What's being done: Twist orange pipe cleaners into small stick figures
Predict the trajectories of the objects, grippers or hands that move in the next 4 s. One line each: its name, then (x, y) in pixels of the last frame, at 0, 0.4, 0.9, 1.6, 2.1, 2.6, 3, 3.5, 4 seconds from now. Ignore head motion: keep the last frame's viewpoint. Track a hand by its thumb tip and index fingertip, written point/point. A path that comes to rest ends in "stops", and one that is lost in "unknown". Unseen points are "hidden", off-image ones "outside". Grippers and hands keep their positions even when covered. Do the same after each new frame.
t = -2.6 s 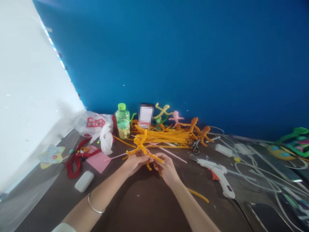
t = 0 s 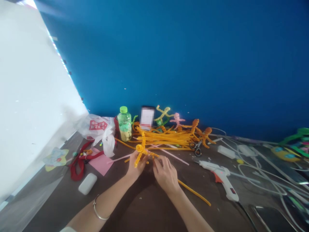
right hand: (156, 162)/(154, 160) (156, 162)/(154, 159) (160, 157)/(160, 156) (156, 158)/(154, 160) (157, 161)/(154, 158) (161, 157)/(160, 157) (158, 158)/(159, 158) (158, 162)/(154, 158) (159, 162)/(154, 156)

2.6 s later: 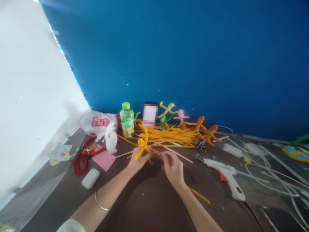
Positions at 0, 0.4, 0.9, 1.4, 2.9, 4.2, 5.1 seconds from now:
right hand: (163, 154)/(162, 154) (161, 155)/(162, 156) (161, 160)/(157, 155) (162, 159)/(157, 154) (164, 152)/(161, 160) (163, 161)/(157, 154) (165, 151)/(166, 154)

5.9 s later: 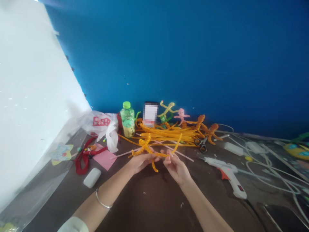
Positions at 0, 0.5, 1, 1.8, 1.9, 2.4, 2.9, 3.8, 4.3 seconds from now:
orange pipe cleaner stick figure: (148, 148) (149, 151) (149, 151) (147, 151) (148, 152) (157, 172) (144, 148) stops
left hand: (155, 156)/(154, 152) (156, 157)/(155, 154) (155, 158)/(155, 155) (157, 156)/(154, 154) (158, 157)/(156, 155) (158, 169)/(161, 164) (154, 151)/(151, 150) stops

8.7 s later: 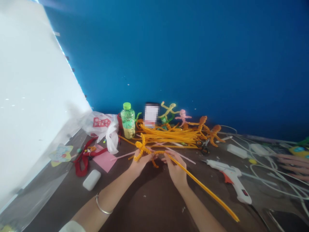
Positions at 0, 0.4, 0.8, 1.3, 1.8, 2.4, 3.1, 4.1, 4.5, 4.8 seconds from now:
left hand: (154, 153)/(152, 152) (154, 152)/(151, 148) (155, 152)/(151, 149) (154, 151)/(151, 148) (153, 151)/(150, 146) (154, 152)/(151, 147) (157, 154)/(153, 152) (158, 161)/(156, 157) (159, 164)/(158, 160) (158, 158)/(156, 155)
right hand: (166, 154)/(165, 152) (164, 154)/(164, 153) (163, 156)/(163, 154) (162, 157)/(163, 154) (163, 158)/(163, 154) (164, 156)/(164, 156) (168, 153)/(169, 159) (170, 157)/(170, 156) (169, 153)/(169, 155) (170, 152)/(169, 151)

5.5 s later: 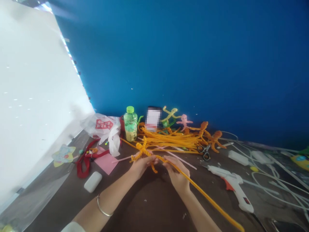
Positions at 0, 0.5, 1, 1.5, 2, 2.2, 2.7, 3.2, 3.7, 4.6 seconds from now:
orange pipe cleaner stick figure: (145, 151) (145, 152) (148, 153) (149, 148) (150, 148) (151, 148) (155, 150) (155, 151) (157, 151) (160, 154)
left hand: (155, 156)/(152, 154) (156, 157)/(153, 155) (157, 158)/(155, 154) (154, 156)/(153, 149) (155, 157)/(154, 152) (156, 158)/(154, 154) (158, 162)/(159, 157) (158, 161)/(158, 158) (159, 162)/(161, 158) (160, 162)/(161, 158)
right hand: (165, 163)/(165, 160) (167, 160)/(165, 162) (168, 158)/(167, 162) (168, 158)/(165, 163) (168, 159)/(166, 165) (169, 159)/(167, 166) (162, 164)/(159, 159) (164, 168)/(158, 161) stops

